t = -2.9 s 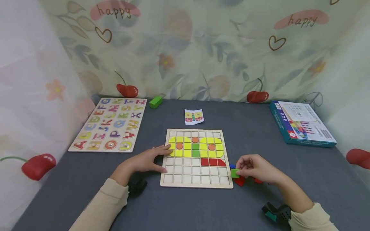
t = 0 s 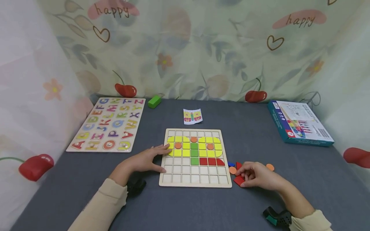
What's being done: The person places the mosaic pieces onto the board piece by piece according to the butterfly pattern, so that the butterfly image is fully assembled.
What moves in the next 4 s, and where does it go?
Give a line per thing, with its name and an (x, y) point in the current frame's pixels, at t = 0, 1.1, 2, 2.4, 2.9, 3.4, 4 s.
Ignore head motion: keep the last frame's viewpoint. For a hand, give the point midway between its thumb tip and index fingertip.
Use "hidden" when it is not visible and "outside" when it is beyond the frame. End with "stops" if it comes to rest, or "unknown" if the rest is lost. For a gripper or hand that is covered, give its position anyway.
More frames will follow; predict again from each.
red square tile: (239, 181) (234, 171) (190, 158) (186, 161) stops
right hand: (236, 178) (233, 167) (191, 155) (186, 157) (192, 156) (224, 156) (247, 168)

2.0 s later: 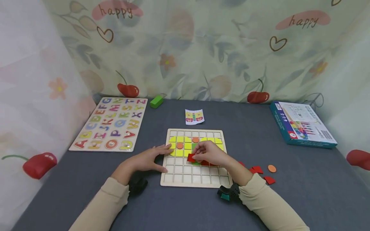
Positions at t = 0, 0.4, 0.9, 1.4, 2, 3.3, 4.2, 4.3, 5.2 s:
red square tile: (253, 171) (253, 171) (253, 171) (253, 171) (253, 173) (243, 165) (201, 151) (196, 152) (179, 161)
right hand: (192, 155) (188, 157) (194, 157) (226, 156) (249, 169) (240, 160) (201, 149) (195, 149) (180, 159)

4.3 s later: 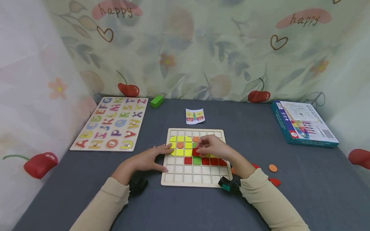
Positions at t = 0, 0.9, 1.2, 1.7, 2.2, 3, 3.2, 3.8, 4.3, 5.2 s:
red square tile: (196, 152) (180, 161) stops
red quarter-circle tile: hidden hidden hidden hidden (242, 171) (242, 172) (243, 174) (246, 179) (233, 166) (173, 159)
right hand: (196, 149) (180, 159) (188, 161) (218, 162) (237, 168) (238, 170) (238, 172) (238, 171) (227, 161) (175, 155)

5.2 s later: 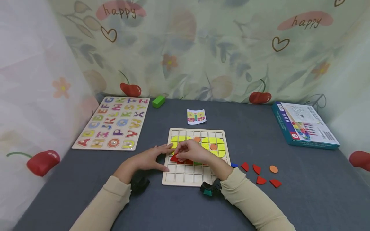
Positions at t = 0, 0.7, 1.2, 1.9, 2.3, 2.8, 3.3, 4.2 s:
red quarter-circle tile: (257, 169) (257, 169) (257, 169) (257, 169) (257, 169) (254, 169) (240, 161) (188, 162)
right hand: (176, 154) (175, 156) (203, 157) (245, 162) (253, 167) (250, 165) (236, 156) (187, 158)

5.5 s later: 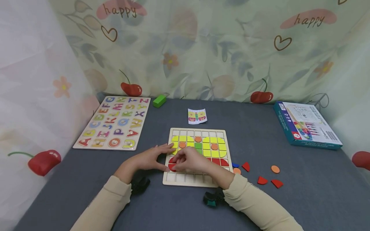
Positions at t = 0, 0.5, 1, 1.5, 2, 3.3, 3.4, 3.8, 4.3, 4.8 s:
orange round tile: (237, 171) (237, 171) (237, 171) (237, 173) (238, 172) (188, 164) (185, 164) (181, 167) stops
right hand: (173, 164) (197, 161) (223, 164) (235, 169) (235, 170) (188, 159) (185, 160) (182, 163) (193, 162) (218, 160)

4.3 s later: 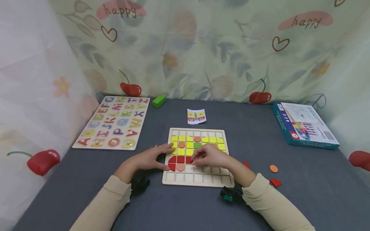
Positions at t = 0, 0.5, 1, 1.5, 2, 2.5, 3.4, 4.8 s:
red quarter-circle tile: (246, 164) (246, 164) (246, 164) (246, 166) (232, 163) (198, 164) (187, 167) (189, 167)
right hand: (192, 162) (217, 160) (242, 159) (243, 163) (230, 159) (199, 160) (185, 165) (234, 160)

